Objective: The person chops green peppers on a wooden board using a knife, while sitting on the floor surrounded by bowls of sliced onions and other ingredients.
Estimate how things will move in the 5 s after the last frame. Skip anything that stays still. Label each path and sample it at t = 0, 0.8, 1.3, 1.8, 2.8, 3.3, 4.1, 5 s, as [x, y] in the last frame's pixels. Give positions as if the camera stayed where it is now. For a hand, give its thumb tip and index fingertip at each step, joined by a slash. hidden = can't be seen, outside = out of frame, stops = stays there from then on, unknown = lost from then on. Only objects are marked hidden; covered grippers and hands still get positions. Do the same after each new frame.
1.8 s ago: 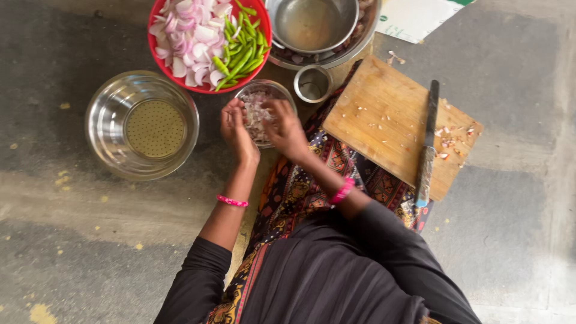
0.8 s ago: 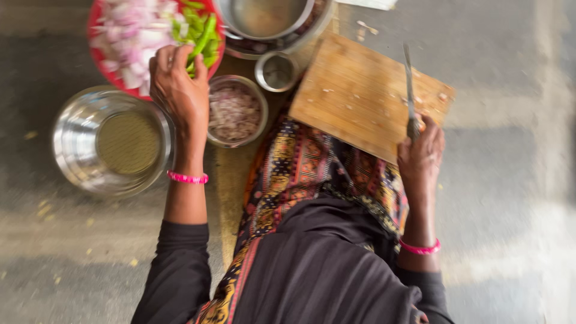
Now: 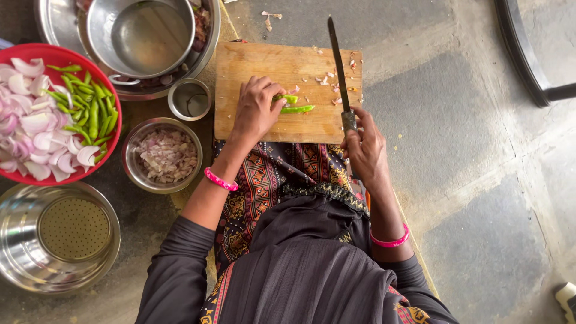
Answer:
kitchen knife: [344, 92] [314, 112] [311, 127] [306, 106] [303, 106] [318, 129] [308, 128] [317, 131]
left hand: [282, 100]/[281, 94] [299, 114]/[298, 105] [297, 109]/[297, 103] [293, 109]/[295, 104] [293, 110]/[292, 107] [290, 110]/[294, 103] [292, 109]/[293, 101] [289, 106]/[290, 100]
right hand: [355, 131]/[352, 108] [317, 143]/[327, 140] [315, 158]/[326, 155] [309, 136]/[320, 134] [308, 138]/[319, 135] [324, 164]/[332, 163] [308, 160]/[314, 159] [320, 163]/[330, 161]

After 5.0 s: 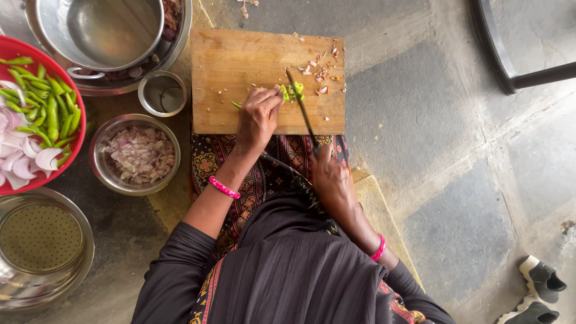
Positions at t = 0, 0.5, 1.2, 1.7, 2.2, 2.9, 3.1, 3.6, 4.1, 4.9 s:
kitchen knife: [309, 125] [291, 109] [290, 105] [291, 101] [301, 122] [288, 102] [297, 121] [286, 102] [298, 112] [298, 128]
right hand: [312, 158]/[321, 156] [298, 138]/[308, 136] [296, 137]/[308, 135] [295, 130]/[307, 128] [306, 152]/[318, 150] [292, 132]/[305, 128] [302, 149]/[313, 147] [291, 130]/[303, 127] [303, 142]/[315, 140] [302, 154]/[314, 154]

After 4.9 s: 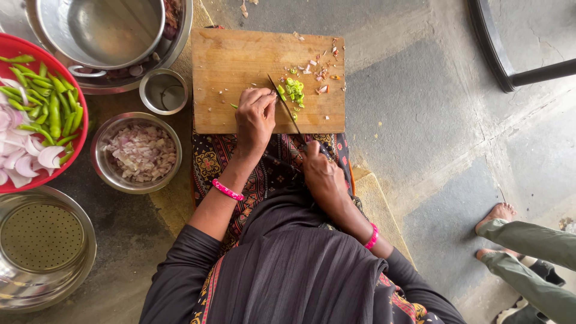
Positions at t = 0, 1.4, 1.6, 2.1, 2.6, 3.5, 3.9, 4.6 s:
kitchen knife: [297, 129] [287, 109] [301, 131] [293, 125] [288, 109] [294, 133] [284, 111] [286, 106]
right hand: [302, 155]/[314, 154] [293, 140]/[305, 138] [306, 156]/[318, 155] [299, 150]/[310, 147] [292, 137]/[305, 134] [302, 155]/[312, 154] [290, 138]/[302, 136] [292, 135]/[303, 132]

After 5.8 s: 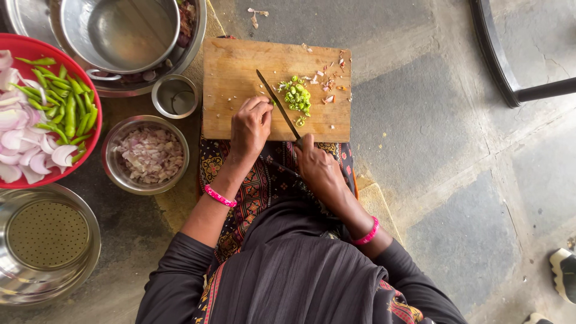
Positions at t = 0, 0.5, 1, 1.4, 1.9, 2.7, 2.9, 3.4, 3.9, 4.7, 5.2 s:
kitchen knife: [288, 122] [304, 133] [295, 143] [288, 122] [295, 125] [289, 125] [286, 127] [294, 127] [304, 147] [302, 136] [287, 137]
right hand: [296, 148]/[307, 147] [313, 163]/[321, 160] [303, 167]/[315, 165] [295, 149]/[307, 148] [304, 153]/[315, 152] [297, 152]/[307, 151] [294, 152]/[306, 151] [305, 155]/[316, 155] [312, 171]/[321, 169] [313, 166]/[321, 166] [298, 160]/[307, 157]

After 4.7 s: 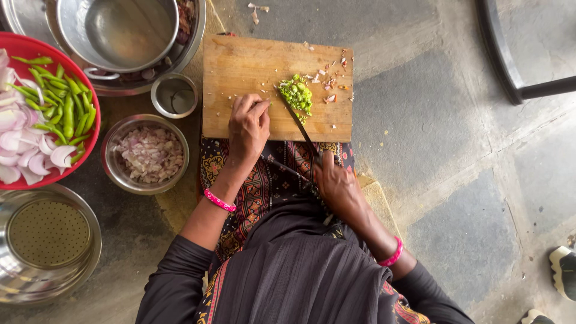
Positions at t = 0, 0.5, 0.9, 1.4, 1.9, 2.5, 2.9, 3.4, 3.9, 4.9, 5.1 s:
kitchen knife: [305, 136] [290, 137] [289, 123] [290, 136] [280, 122] [278, 122] [297, 132] [313, 135] [295, 133] [303, 129] [307, 130]
small bunch of green chilies: [268, 103] [268, 102] [264, 100] [263, 96] [256, 93] [254, 93] hidden hidden hidden hidden hidden
left hand: [265, 107]/[267, 102] [263, 106]/[263, 103] [260, 103]/[261, 100] [260, 99]/[259, 95] [256, 95]/[252, 90] [255, 94]/[251, 90] [251, 86]/[249, 79] [145, 77]/[136, 65] [87, 114]/[58, 80] [81, 106]/[72, 88] [74, 105]/[60, 83]
right hand: [316, 167]/[324, 166] [300, 161]/[310, 157] [297, 151]/[309, 150] [298, 159]/[311, 158] [287, 147]/[297, 146] [284, 149]/[296, 145] [302, 163]/[313, 158] [313, 160]/[323, 157] [299, 159]/[309, 158] [310, 158]/[321, 157] [313, 158]/[323, 157]

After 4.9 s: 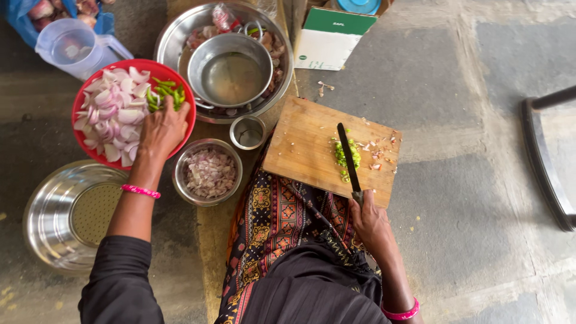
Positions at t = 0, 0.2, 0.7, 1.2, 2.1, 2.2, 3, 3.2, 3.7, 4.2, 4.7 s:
kitchen knife: [352, 174] [355, 175] [365, 170] [369, 173] [372, 173] [372, 172] [372, 173] [371, 172] stops
handful of green chilies: [167, 101] [172, 99] [227, 96] [321, 142] [327, 144] [327, 144] [326, 146] [324, 148] [321, 149] [323, 148] [326, 141]
long curved green chili: hidden hidden hidden hidden [309, 136] [303, 126] stops
left hand: [184, 119]/[183, 106] [181, 117]/[178, 101] [229, 106]/[234, 92] [316, 159]/[340, 130] [303, 145]/[302, 139] [297, 136]/[296, 132] [335, 159]/[331, 140] [326, 161]/[312, 145] [308, 153]/[306, 147] [320, 160]/[314, 148] [332, 151]/[322, 135]
right hand: [353, 200]/[362, 201] [356, 200]/[364, 202] [363, 193]/[373, 193] [367, 197]/[376, 198] [370, 196]/[378, 196] [370, 197]/[377, 197] [369, 199]/[380, 197] [369, 198]/[379, 197] [366, 200]/[377, 194] stops

